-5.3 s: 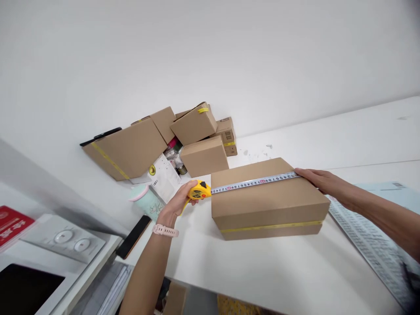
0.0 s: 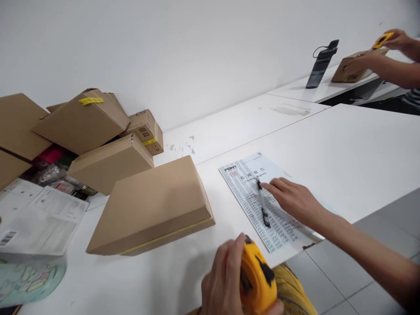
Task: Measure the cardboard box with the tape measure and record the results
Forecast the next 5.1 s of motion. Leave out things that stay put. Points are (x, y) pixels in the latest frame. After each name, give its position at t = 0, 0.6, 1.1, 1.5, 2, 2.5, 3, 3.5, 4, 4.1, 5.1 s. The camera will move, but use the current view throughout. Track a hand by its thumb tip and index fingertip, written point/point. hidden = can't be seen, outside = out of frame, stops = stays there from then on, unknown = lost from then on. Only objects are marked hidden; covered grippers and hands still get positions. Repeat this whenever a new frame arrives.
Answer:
black and clear pen: (262, 203) (321, 168) (317, 186) (312, 186) (311, 187) (309, 185) (309, 185) (310, 182) stops
right hand: (275, 191)/(260, 190) (283, 179)/(285, 188) (274, 191)/(278, 197) (273, 195)/(286, 203) (272, 196)/(285, 205) (272, 197)/(286, 206) (271, 196)/(286, 204) stops

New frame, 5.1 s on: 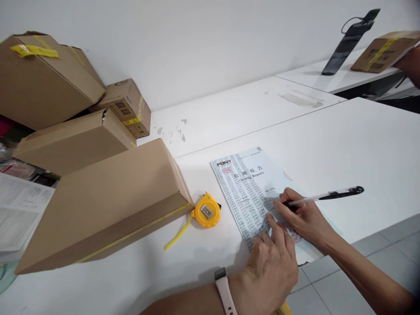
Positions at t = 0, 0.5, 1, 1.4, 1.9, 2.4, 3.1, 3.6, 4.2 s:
yellow tape measure: (207, 211) (207, 211) (207, 211) (207, 211) (208, 203) (209, 279) hidden hidden outside
black and clear pen: (322, 197) (322, 196) (321, 195) (334, 200) (274, 217) stops
left hand: (292, 254)/(280, 223) (291, 255)/(280, 223) (290, 258)/(282, 224) (293, 263)/(284, 225) (222, 223)/(217, 199) (221, 297)/(198, 212) unknown
right hand: (270, 201)/(283, 212) (271, 200)/(285, 210) (272, 201)/(286, 210) (276, 195)/(285, 202) (286, 190)/(276, 178) (252, 217)/(243, 219) (142, 215)/(171, 232) (67, 285)/(136, 263) (151, 158)/(172, 167)

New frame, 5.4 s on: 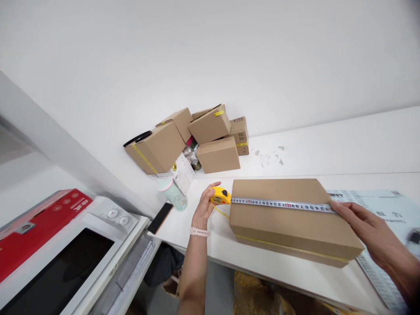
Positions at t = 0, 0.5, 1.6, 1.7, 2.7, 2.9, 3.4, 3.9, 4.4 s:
plain cardboard box with yellow tape stripe: (289, 220) (289, 220) (289, 220) (289, 220) (289, 220) (289, 220) (294, 222) (301, 216) (295, 213)
yellow tape measure: (220, 196) (220, 196) (278, 266) (304, 278) (322, 273) (278, 269) (224, 236) (278, 276) (322, 305)
left hand: (215, 188)/(220, 183) (214, 188)/(219, 184) (292, 285)/(285, 241) (319, 291)/(311, 259) (339, 285)/(328, 262) (301, 309)/(276, 240) (230, 243)/(219, 214) (279, 261)/(280, 260) outside/(320, 288)
right hand: (327, 200)/(330, 210) (328, 201)/(331, 211) (301, 167)/(303, 176) (287, 173)/(293, 179) (292, 169)/(296, 177) (346, 170)/(334, 174) (349, 235)/(352, 206) (338, 193)/(333, 179) (334, 193)/(306, 180)

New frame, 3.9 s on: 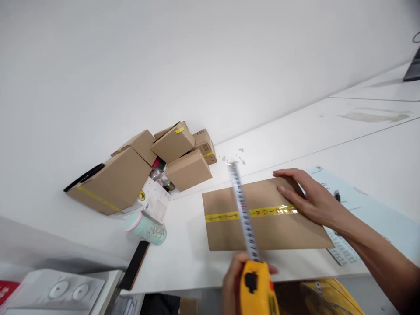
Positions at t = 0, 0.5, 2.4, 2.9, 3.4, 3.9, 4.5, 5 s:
plain cardboard box with yellow tape stripe: (262, 215) (259, 213) (239, 204) (239, 204) (239, 204) (239, 204) (239, 204) (232, 208)
yellow tape measure: (257, 289) (297, 301) outside (234, 218) (200, 205) stops
black and clear pen: (337, 198) (337, 198) (337, 198) (337, 198) (347, 212) (414, 196) (362, 233) (267, 207)
left hand: (252, 273)/(257, 269) outside/(295, 281) outside/(312, 286) (251, 233)/(227, 203) (279, 231)/(282, 217) (391, 281)/(367, 238) (357, 276)/(347, 245) unknown
right hand: (280, 186)/(274, 175) (279, 187)/(258, 181) (358, 226)/(344, 225) (367, 208)/(353, 205) (354, 208)/(351, 215) (354, 213)/(361, 217) (332, 221)/(325, 218) (265, 195)/(262, 196)

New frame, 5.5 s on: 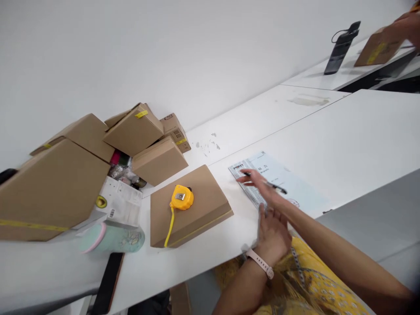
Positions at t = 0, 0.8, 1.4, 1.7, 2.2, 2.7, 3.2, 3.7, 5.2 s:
black and clear pen: (268, 183) (297, 183) (297, 188) (289, 184) stops
right hand: (250, 171)/(242, 173) (268, 190)/(272, 193) (268, 193)/(272, 195) (265, 194)/(275, 199) stops

